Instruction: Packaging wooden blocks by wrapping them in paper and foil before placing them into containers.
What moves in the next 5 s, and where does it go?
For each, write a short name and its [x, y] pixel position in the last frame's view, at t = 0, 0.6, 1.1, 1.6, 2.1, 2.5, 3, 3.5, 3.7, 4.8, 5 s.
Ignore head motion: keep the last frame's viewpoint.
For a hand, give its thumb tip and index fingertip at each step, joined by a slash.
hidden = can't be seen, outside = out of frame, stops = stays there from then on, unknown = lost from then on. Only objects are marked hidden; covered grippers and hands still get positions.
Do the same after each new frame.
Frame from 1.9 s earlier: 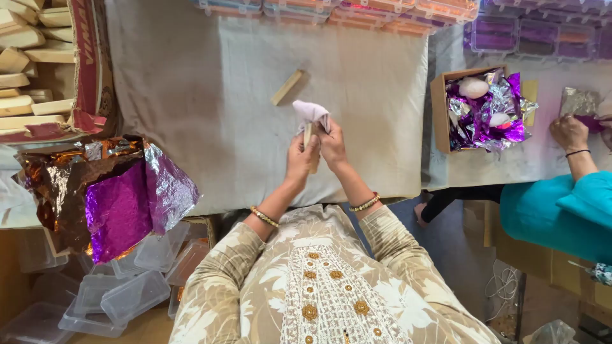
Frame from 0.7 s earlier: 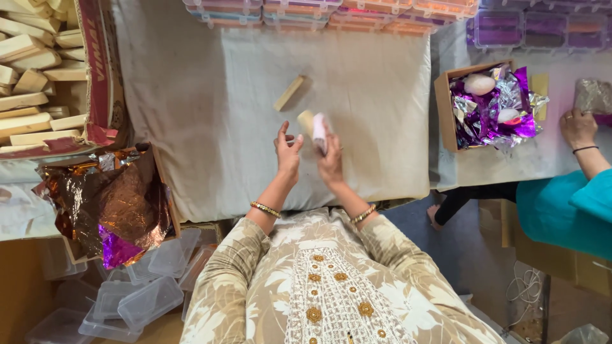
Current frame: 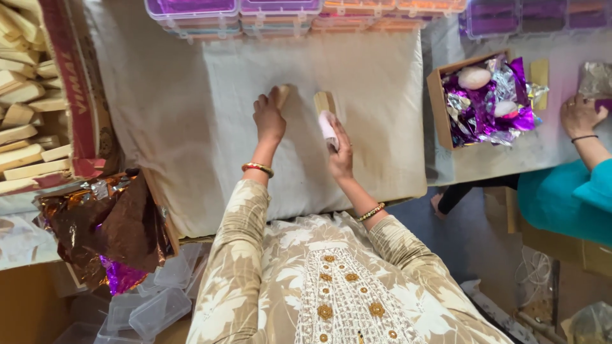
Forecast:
pale pink cloth: [328, 129] [312, 99] [312, 122] [285, 146] [299, 131] [296, 150] [280, 168] [279, 144] [278, 176] [300, 124] [302, 141]
light wooden block: [281, 97] [308, 130] [302, 131] [264, 133] [296, 156] [279, 146] [265, 139] [282, 168] [261, 142] [302, 161] [284, 154]
left hand: [275, 113]/[274, 86] [314, 147]/[303, 126] [308, 145]/[294, 129] [263, 129]/[252, 119] [300, 156]/[274, 125] [281, 148]/[270, 134] [248, 142]/[249, 123] [263, 147]/[271, 134] [245, 144]/[250, 129] [302, 153]/[293, 138] [280, 143]/[257, 128]
right hand: [327, 144]/[332, 120] [312, 114]/[315, 93] [308, 141]/[310, 124] [288, 162]/[284, 136] [302, 140]/[296, 127] [292, 166]/[296, 137] [288, 177]/[277, 158] [284, 161]/[276, 135] [283, 190]/[272, 168] [303, 132]/[298, 122] [303, 148]/[298, 137]

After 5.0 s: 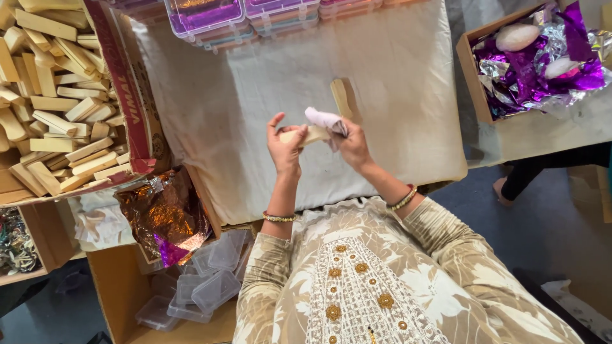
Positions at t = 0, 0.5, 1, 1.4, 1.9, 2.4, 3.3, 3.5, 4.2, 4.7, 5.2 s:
pale pink cloth: [325, 121] [324, 104] [314, 133] [321, 108] [311, 117] [306, 138] [326, 110] [345, 94] [332, 123] [337, 101] [326, 123]
light wooden block: [306, 136] [335, 143] [296, 121] [317, 125] [301, 124] [285, 122] [303, 127] [338, 134] [311, 113] [302, 117] [293, 112]
left hand: [305, 126]/[283, 114] [339, 141]/[321, 111] [296, 122]/[287, 113] [320, 125]/[318, 115] [311, 129]/[314, 116] [283, 125]/[282, 117] [290, 125]/[274, 121] [337, 141]/[330, 133] [320, 127]/[283, 107] [295, 120]/[287, 119] [304, 115]/[264, 97]
right hand: [327, 129]/[321, 118] [326, 113]/[319, 94] [320, 149]/[311, 123] [324, 121]/[317, 97] [315, 130]/[315, 101] [308, 152]/[304, 125] [326, 122]/[319, 119] [344, 102]/[340, 95] [326, 135]/[321, 128] [334, 114]/[329, 103] [325, 138]/[322, 119]

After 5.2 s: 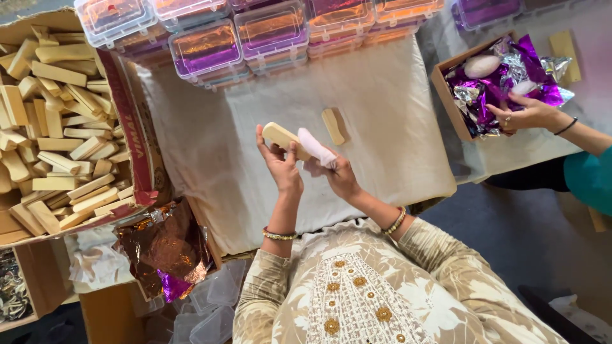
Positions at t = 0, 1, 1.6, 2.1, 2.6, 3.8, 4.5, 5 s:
pale pink cloth: [317, 150] [317, 152] [326, 132] [327, 145] [324, 133] [307, 160] [326, 116] [308, 144]
light wooden block: [333, 126] [333, 126] [333, 126] [333, 126] [333, 126] [293, 137] [325, 142] [295, 129]
light wooden block: [286, 140] [288, 153] [319, 149] [297, 148] [318, 150] [255, 161] stops
left hand: [296, 142]/[259, 127] [308, 155]/[293, 149] [328, 161]/[317, 141] [309, 153]/[287, 143] [329, 164]/[311, 145] [287, 142]/[288, 129] [327, 150]/[323, 137] [298, 143]/[294, 130]
right hand: [317, 163]/[313, 146] [315, 164]/[312, 141] [326, 142]/[325, 124] [320, 153]/[318, 133] [324, 145]/[323, 133] [313, 169]/[305, 145] [326, 129]/[332, 97] [311, 152]/[310, 122]

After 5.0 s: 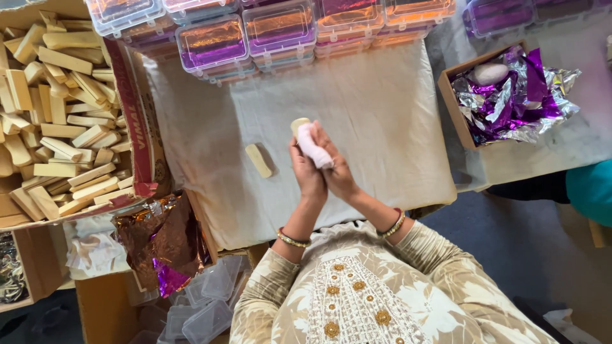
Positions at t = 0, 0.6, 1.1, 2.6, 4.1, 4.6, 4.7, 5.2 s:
pale pink cloth: [314, 146] [316, 159] [343, 128] [336, 136] [296, 152] [316, 128] [316, 136] [366, 132]
light wooden block: [303, 132] [289, 145] [328, 138] [305, 151] [277, 155] [316, 163] [306, 160] [259, 167]
left hand: [304, 145]/[301, 132] [298, 141]/[285, 133] [331, 149]/[320, 130] [309, 147]/[285, 124] [278, 153]/[271, 139] [318, 154]/[304, 139] [309, 153]/[292, 140] [257, 158]/[242, 153]
right hand: [317, 155]/[317, 125] [321, 162]/[313, 145] [338, 141]/[340, 120] [330, 143]/[325, 134] [298, 164]/[291, 150] [314, 137]/[307, 139] [316, 148]/[310, 146] [351, 163]/[350, 133]

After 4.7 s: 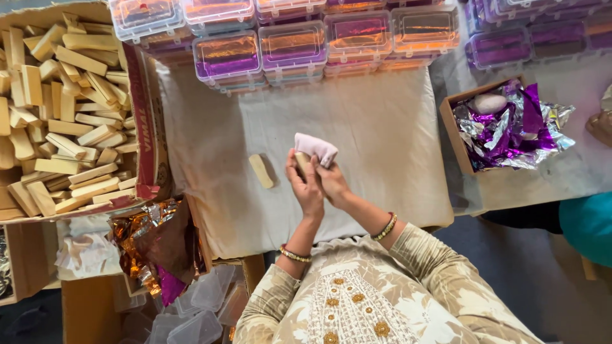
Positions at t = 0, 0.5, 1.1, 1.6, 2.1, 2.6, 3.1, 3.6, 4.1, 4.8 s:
pale pink cloth: [317, 149] [364, 149] stops
light wooden block: [308, 169] [261, 176] [319, 173] [320, 169] [295, 169] [295, 169] [296, 166] [287, 127] [287, 127] [269, 128]
light wooden block: [261, 171] [261, 171] [260, 168] [295, 165] [290, 171] [293, 171] [294, 168] [285, 128] [286, 129] [270, 131]
left hand: [310, 164]/[294, 151] [257, 168]/[242, 162] [280, 173]/[252, 168] [288, 179]/[289, 162] [286, 179]/[283, 165] [288, 181]/[282, 168] [286, 177]/[282, 164] [275, 136]/[273, 121] [276, 136]/[273, 122] [290, 196]/[279, 178]
right hand: [316, 160]/[310, 158] [349, 177]/[349, 147] [317, 188]/[318, 165] [326, 174]/[322, 161] [305, 173]/[292, 154] [308, 168]/[298, 156] [309, 167]/[300, 155] [299, 131]/[292, 116] [301, 134]/[295, 118] [333, 175]/[333, 154]

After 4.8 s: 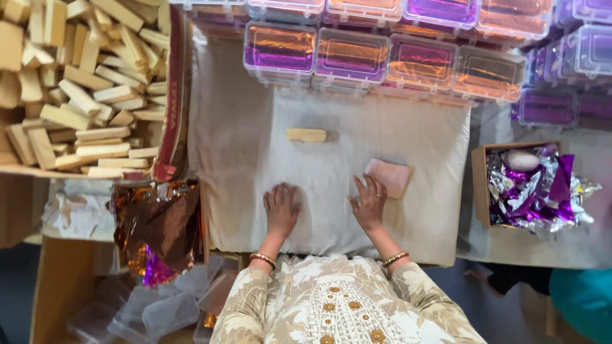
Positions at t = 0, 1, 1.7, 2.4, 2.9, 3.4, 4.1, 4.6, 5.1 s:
pale pink cloth: [388, 178] [388, 178] [388, 178] [388, 178] [388, 178] [388, 178] [370, 176] [369, 176] [367, 199]
light wooden block: hidden hidden hidden hidden hidden [221, 157] [323, 183] [326, 184] [334, 185]
light wooden block: hidden hidden hidden hidden hidden [212, 144] [302, 184] stops
left hand: [298, 207]/[292, 187] [259, 234]/[257, 218] [141, 122]/[144, 107] [122, 99]/[121, 95] [137, 120]/[129, 114] [224, 154]/[214, 141] [325, 219]/[324, 200] [315, 230]/[315, 217] [326, 196]/[334, 169]
right hand: [348, 198]/[354, 178] [349, 205]/[349, 183] [311, 233]/[301, 196] [313, 236]/[302, 197] [312, 234]/[301, 196] [316, 209]/[317, 188] [369, 188]/[365, 171] [375, 186]/[372, 172] [368, 201]/[366, 198]

